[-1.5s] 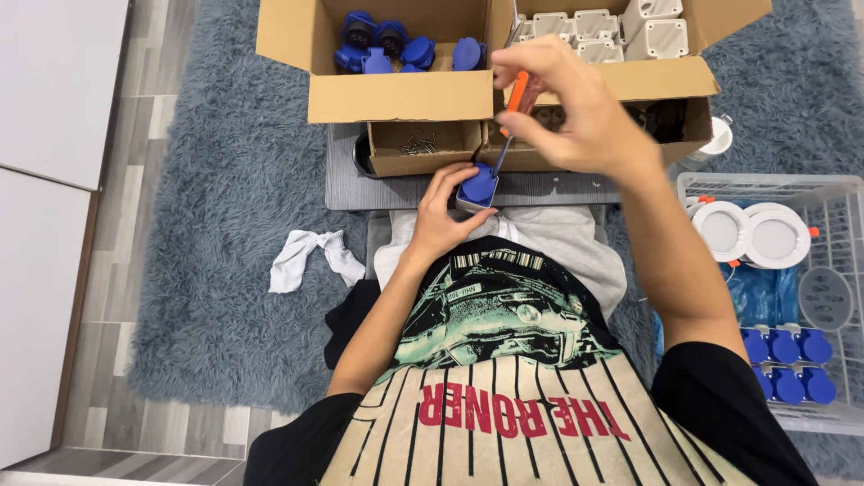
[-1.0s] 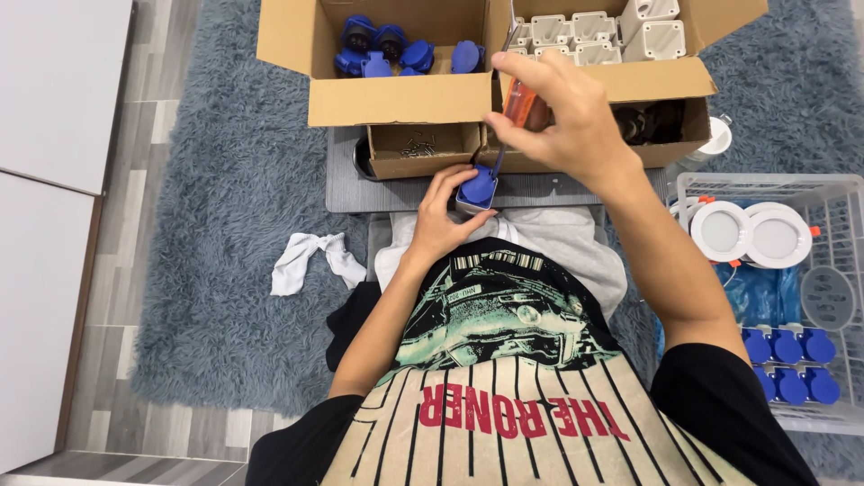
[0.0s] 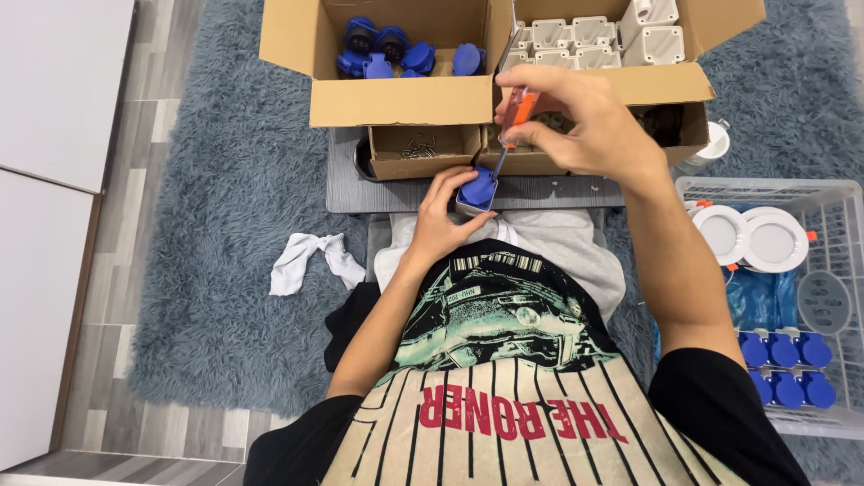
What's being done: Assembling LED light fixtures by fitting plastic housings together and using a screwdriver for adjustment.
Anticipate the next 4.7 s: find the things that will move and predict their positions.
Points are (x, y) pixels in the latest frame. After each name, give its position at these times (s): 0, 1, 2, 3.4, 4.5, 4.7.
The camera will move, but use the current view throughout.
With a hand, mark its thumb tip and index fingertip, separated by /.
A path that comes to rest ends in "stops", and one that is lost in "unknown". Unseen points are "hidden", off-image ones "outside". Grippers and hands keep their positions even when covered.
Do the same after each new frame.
right hand: (514, 138)/(503, 80) (511, 139)/(492, 79) (504, 143)/(498, 82) (497, 118)/(505, 65) (500, 142)/(509, 79) (495, 117)/(510, 64)

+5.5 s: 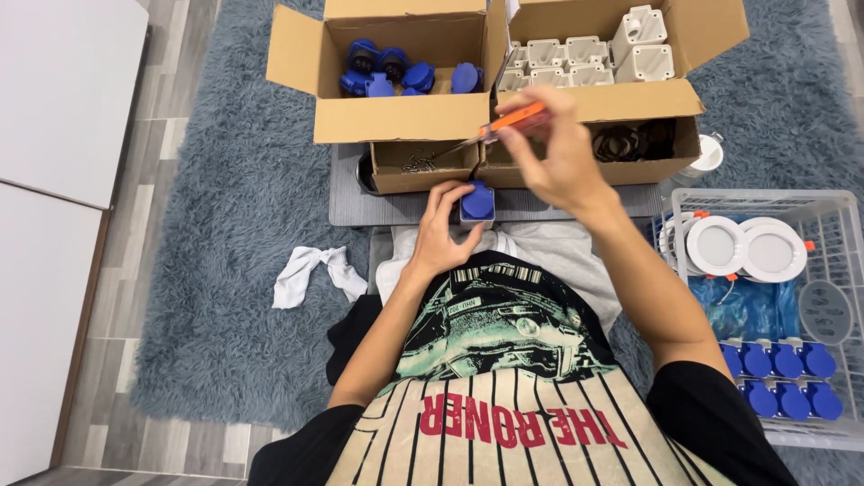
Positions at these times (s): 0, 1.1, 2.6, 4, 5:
orange-handled screwdriver: (495, 128) (529, 133) (549, 150) (549, 128) (521, 140)
small metal screw: hidden hidden (428, 190) (494, 186) (493, 199)
left hand: (481, 226)/(470, 187) (429, 186)/(412, 162) (423, 193)/(427, 181) (491, 226)/(467, 182) (493, 231)/(467, 188)
right hand: (502, 129)/(522, 91) (541, 129)/(572, 97) (576, 142)/(612, 106) (563, 111)/(587, 75) (491, 137)/(509, 77)

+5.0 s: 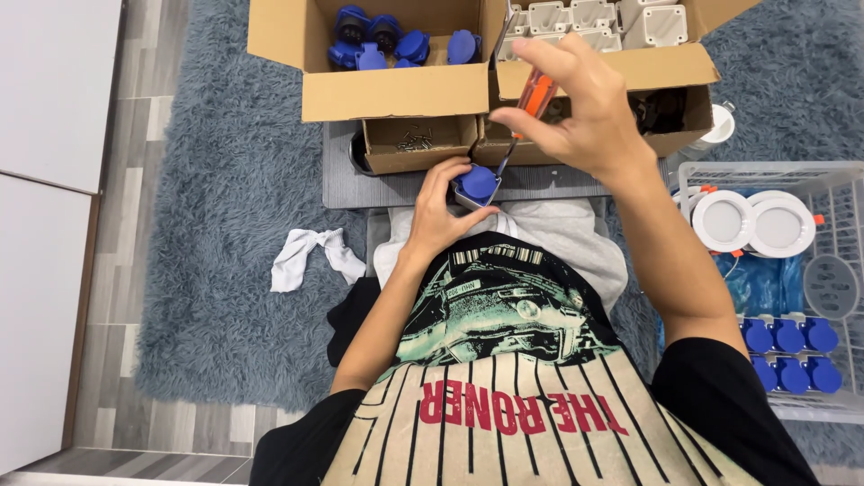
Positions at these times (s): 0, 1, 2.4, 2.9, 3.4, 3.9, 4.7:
right hand: (495, 112)/(516, 45) (533, 135)/(516, 57) (534, 133)/(512, 67) (513, 121)/(494, 62) (498, 103)/(508, 47) (518, 127)/(507, 60) (512, 136)/(495, 74)

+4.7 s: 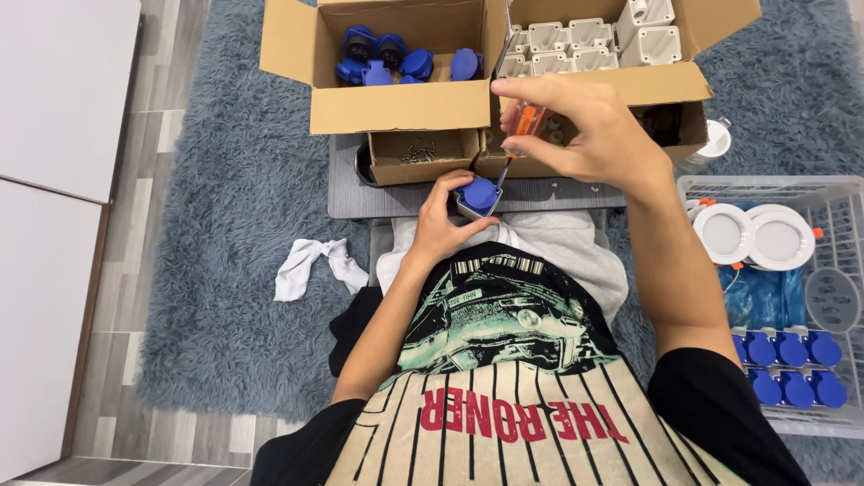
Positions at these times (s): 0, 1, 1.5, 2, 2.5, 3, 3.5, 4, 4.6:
orange-handled screwdriver: (521, 132) (521, 129) (519, 135) (519, 135) (523, 136) (529, 138) (495, 124) (496, 125) (529, 115)
left hand: (495, 222)/(469, 181) (495, 222)/(470, 180) (496, 223)/(470, 181) (496, 225)/(469, 182) (495, 223)/(469, 180) (496, 220)/(470, 181) (494, 214)/(471, 179) (495, 212)/(473, 176) (455, 170)/(434, 143)
right hand: (512, 148)/(495, 88) (500, 149)/(512, 77) (522, 155)/(509, 90) (514, 149)/(516, 84) (512, 150)/(525, 85) (521, 145)/(531, 81) (491, 128)/(516, 96) (486, 129)/(509, 96) (541, 112)/(575, 73)

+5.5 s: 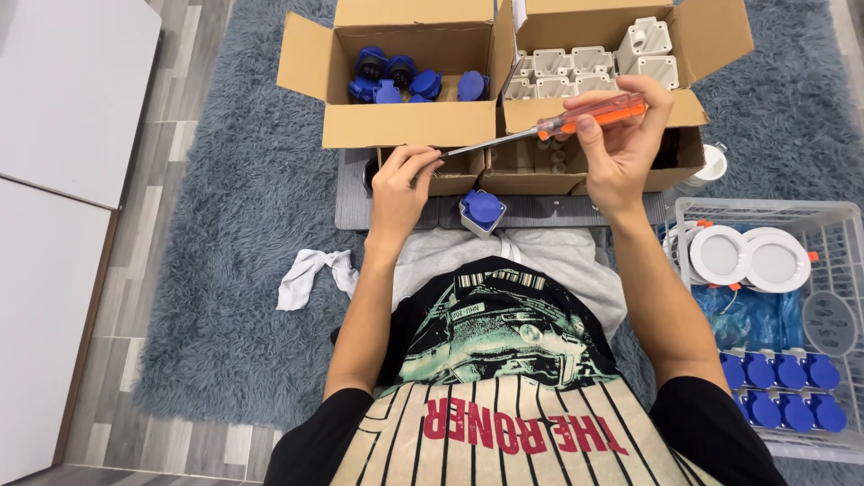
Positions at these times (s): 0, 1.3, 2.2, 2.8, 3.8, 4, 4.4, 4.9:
orange-handled screwdriver: (556, 126) (560, 139) (566, 158) (574, 143) (544, 167) (536, 166) stops
small metal screw: (439, 157) (429, 161) (443, 183) (503, 195) (497, 215) (496, 215) (497, 213) hidden
left hand: (437, 165)/(437, 154) (420, 162)/(415, 159) (436, 188)/(429, 186) (487, 231)/(475, 193) (497, 229)/(485, 203) stops
right hand: (580, 116)/(620, 85) (596, 133)/(641, 107) (585, 171)/(647, 145) (597, 121)/(640, 79) (549, 170)/(558, 114) (541, 179)/(544, 121) (509, 173)/(544, 114) (527, 184)/(533, 125)

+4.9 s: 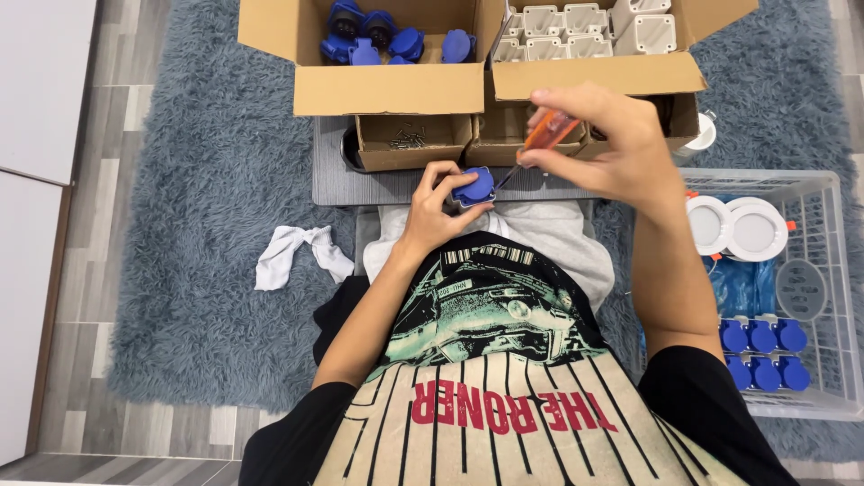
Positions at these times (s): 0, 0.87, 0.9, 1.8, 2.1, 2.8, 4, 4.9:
orange-handled screwdriver: (537, 139) (532, 143) (532, 143) (525, 146) (524, 145) (521, 153) (521, 146) (523, 142)
right hand: (526, 162)/(536, 96) (504, 142)/(522, 92) (500, 138)/(523, 91) (524, 152)/(508, 107) (515, 153)/(510, 101) (521, 165)/(509, 116) (529, 159)/(509, 97) (516, 162)/(514, 101)

